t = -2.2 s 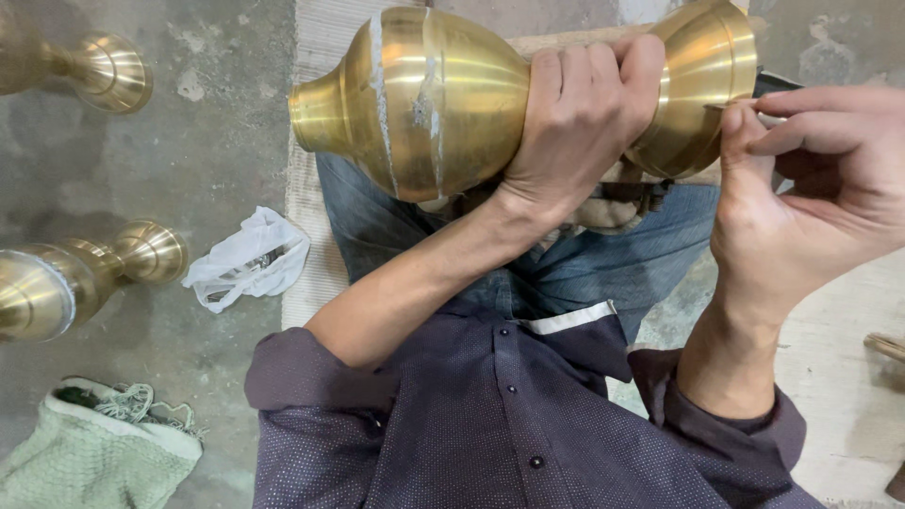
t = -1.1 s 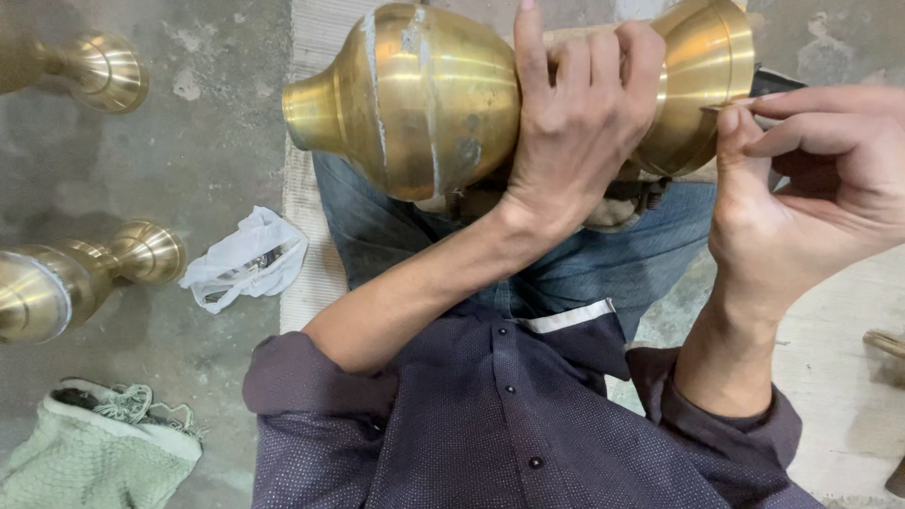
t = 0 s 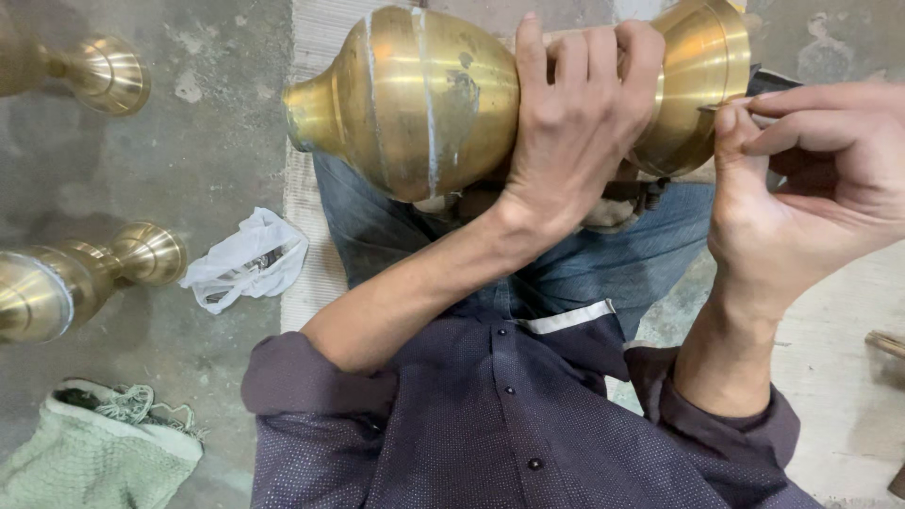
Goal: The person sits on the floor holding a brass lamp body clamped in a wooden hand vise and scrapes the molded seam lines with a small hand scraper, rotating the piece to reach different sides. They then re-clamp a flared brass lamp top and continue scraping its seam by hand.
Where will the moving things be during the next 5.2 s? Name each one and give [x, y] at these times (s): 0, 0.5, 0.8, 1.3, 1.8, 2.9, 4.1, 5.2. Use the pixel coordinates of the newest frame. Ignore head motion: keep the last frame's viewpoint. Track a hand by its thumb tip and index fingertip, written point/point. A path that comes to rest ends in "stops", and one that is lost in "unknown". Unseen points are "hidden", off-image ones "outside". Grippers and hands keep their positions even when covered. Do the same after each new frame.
left hand: [602, 50]/[601, 41] [604, 66]/[605, 73] [605, 62]/[608, 67] [595, 55]/[596, 78] [599, 49]/[601, 51] [599, 44]/[599, 46] [594, 42]/[591, 67] [591, 52]/[593, 68]
right hand: [728, 136]/[754, 143] [731, 138]/[757, 145] [727, 133]/[754, 140] [727, 134]/[754, 142] [730, 131]/[757, 139] [727, 135]/[755, 143] [721, 134]/[752, 147] [716, 120]/[745, 137]

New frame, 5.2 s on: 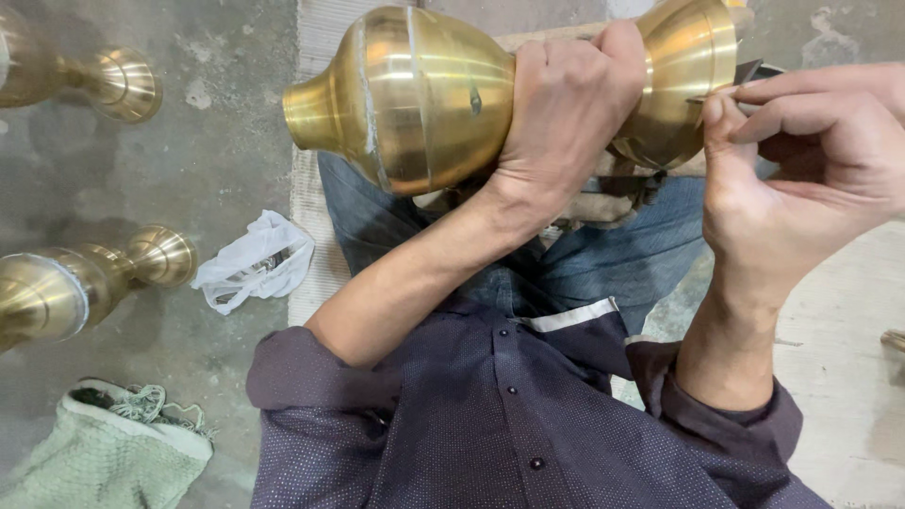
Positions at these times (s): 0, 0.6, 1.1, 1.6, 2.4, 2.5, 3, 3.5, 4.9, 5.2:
brass lamp body with flared foot: [477, 99] [475, 100] [475, 98] [479, 96] [478, 94] [479, 93] [477, 94] [474, 92] [610, 147] [629, 142]
small wooden-handled scraper: [748, 109] [744, 109] [743, 107] [753, 95] [747, 105] [749, 100] [743, 115] [737, 115] [658, 269] [720, 253]
left hand: [590, 52]/[591, 68] [592, 49]/[585, 61] [590, 52]/[590, 63] [598, 41]/[590, 45] [598, 54]/[597, 52] [592, 45]/[591, 45] [599, 37]/[602, 52] [593, 42]/[597, 53] [571, 33]/[552, 40] [539, 56]/[542, 64]
right hand: [715, 116]/[745, 131] [714, 126]/[738, 133] [714, 125]/[735, 132] [724, 114]/[742, 122] [716, 122]/[740, 132] [718, 112]/[742, 128] [718, 132]/[739, 136] [702, 125]/[730, 137] [680, 246]/[668, 231] [771, 221]/[745, 213]

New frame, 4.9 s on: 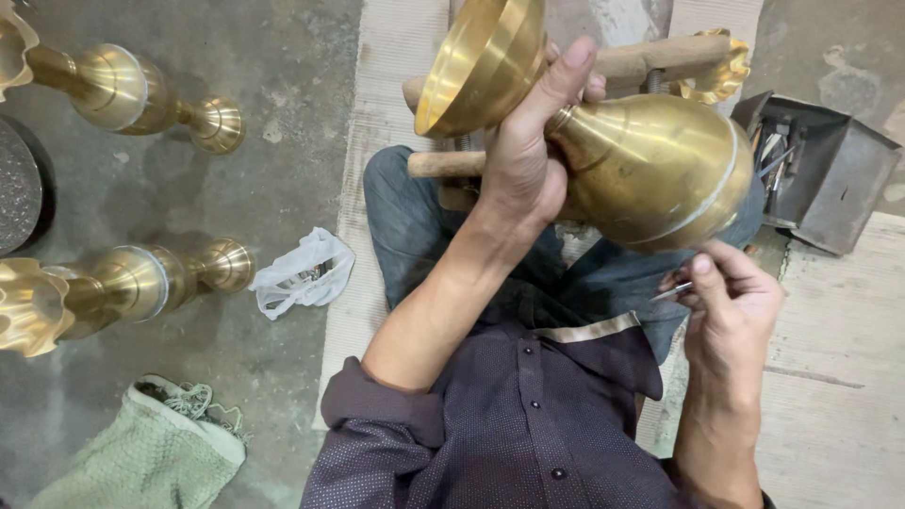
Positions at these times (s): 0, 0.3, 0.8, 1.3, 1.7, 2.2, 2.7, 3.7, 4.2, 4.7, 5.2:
brass lamp body with flared foot: [615, 153] [641, 158] [678, 128] [678, 117] [680, 111] [660, 95] [684, 94] [671, 103] stops
small wooden-handled scraper: [683, 287] [745, 268] hidden hidden hidden [636, 148] [606, 134] [586, 140] stops
left hand: [574, 56]/[560, 65] [551, 81]/[555, 90] [592, 101]/[592, 99] [582, 238]/[570, 218] [547, 199]/[501, 57] [537, 204]/[500, 75] [533, 192]/[501, 83] [512, 188]/[493, 91] [510, 189]/[489, 90] stops
right hand: [703, 263]/[693, 251] [792, 233]/[769, 229] [874, 137]/[839, 187] [879, 100]/[849, 148] [867, 106]/[839, 133] [604, 154]/[687, 88] [564, 132]/[619, 93] [554, 136]/[598, 140] [550, 135]/[594, 140] [553, 138]/[600, 136] [548, 136]/[584, 148]

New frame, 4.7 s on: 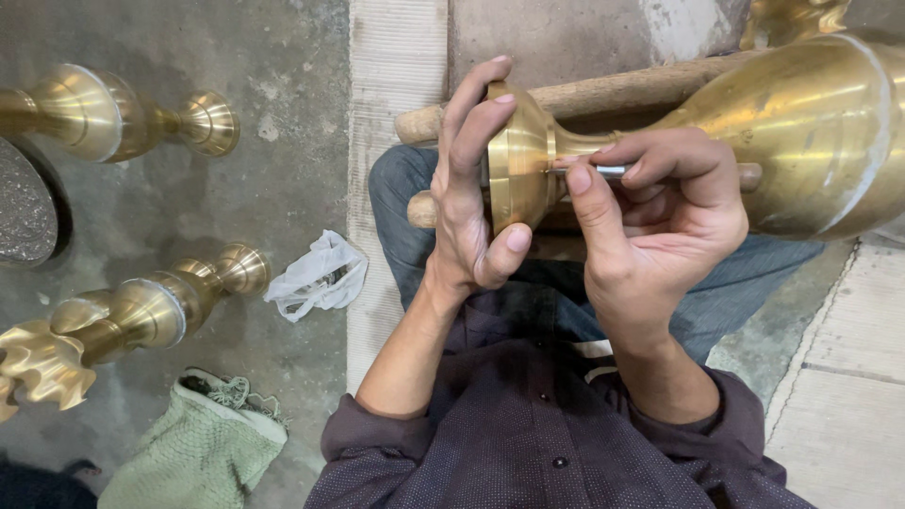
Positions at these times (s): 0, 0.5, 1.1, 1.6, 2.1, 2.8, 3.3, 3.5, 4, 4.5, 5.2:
left hand: [528, 231]/[501, 112] [524, 231]/[498, 112] [523, 230]/[496, 112] [521, 232]/[495, 114] [520, 242]/[475, 107] [526, 226]/[459, 104] [522, 226]/[510, 190] [522, 227]/[507, 189] [529, 230]/[510, 198] [525, 225]/[511, 197] [518, 230]/[503, 208]
right hand: [581, 168]/[639, 170] [575, 165]/[619, 185] [567, 169]/[618, 184] [566, 176]/[612, 195] [569, 167]/[612, 180] [567, 177]/[607, 197] [568, 166]/[610, 208] [569, 170]/[614, 211] stops

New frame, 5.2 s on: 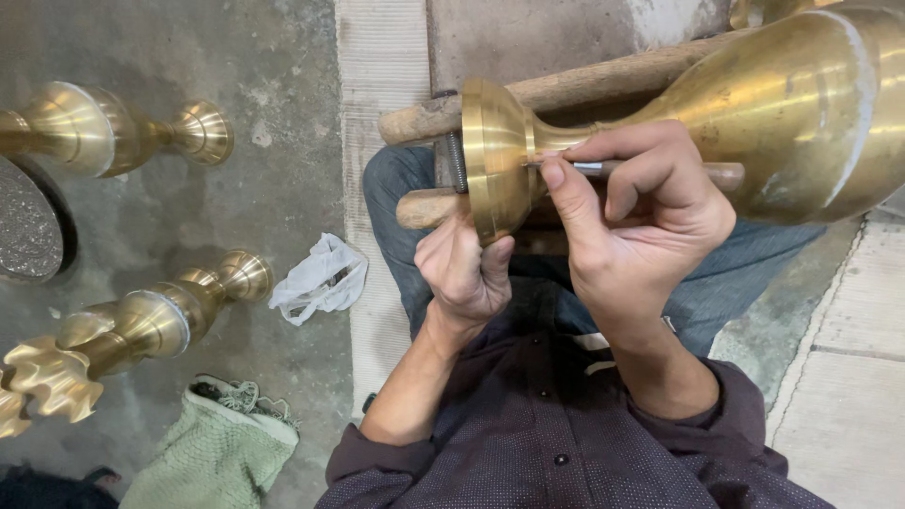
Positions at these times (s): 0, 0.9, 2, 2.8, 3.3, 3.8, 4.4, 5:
left hand: [511, 225]/[496, 203] [508, 225]/[488, 195] [510, 225]/[495, 216] [496, 203]/[475, 236] [511, 229]/[497, 217] [507, 220]/[483, 237] [509, 229]/[499, 218] [498, 211]/[470, 241]

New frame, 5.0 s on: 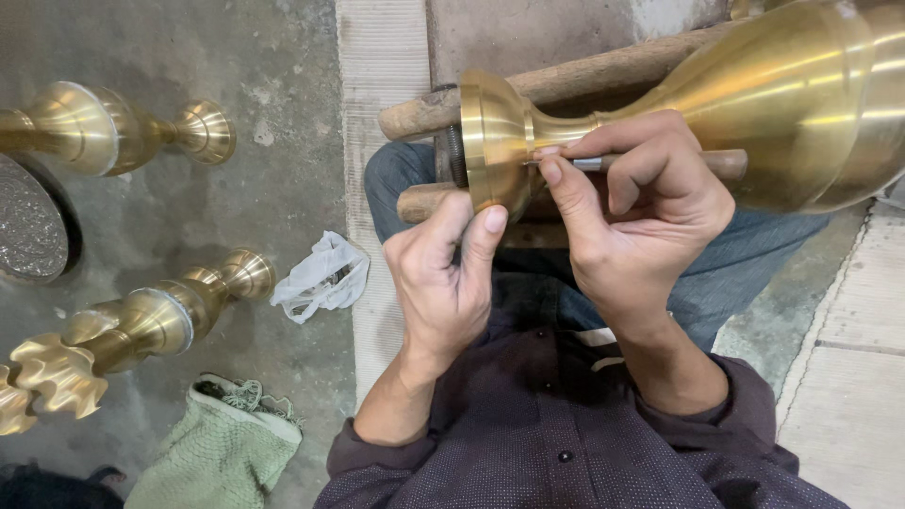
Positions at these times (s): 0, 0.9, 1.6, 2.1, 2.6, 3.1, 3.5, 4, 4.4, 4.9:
left hand: [499, 206]/[472, 236] [507, 221]/[488, 232] [493, 228]/[484, 207] [507, 224]/[490, 233] [492, 184]/[475, 212] [506, 229]/[480, 245] [497, 208]/[476, 235] [499, 227]/[485, 226] [499, 224]/[484, 230] [485, 194]/[478, 196]
right hand: [552, 159]/[614, 206] [551, 150]/[615, 178] [551, 147]/[617, 174] [551, 148]/[617, 185] [551, 149]/[618, 189] [551, 155]/[618, 199] [551, 159]/[617, 203] [545, 149]/[610, 189] [549, 154]/[617, 205] [547, 150]/[612, 202]

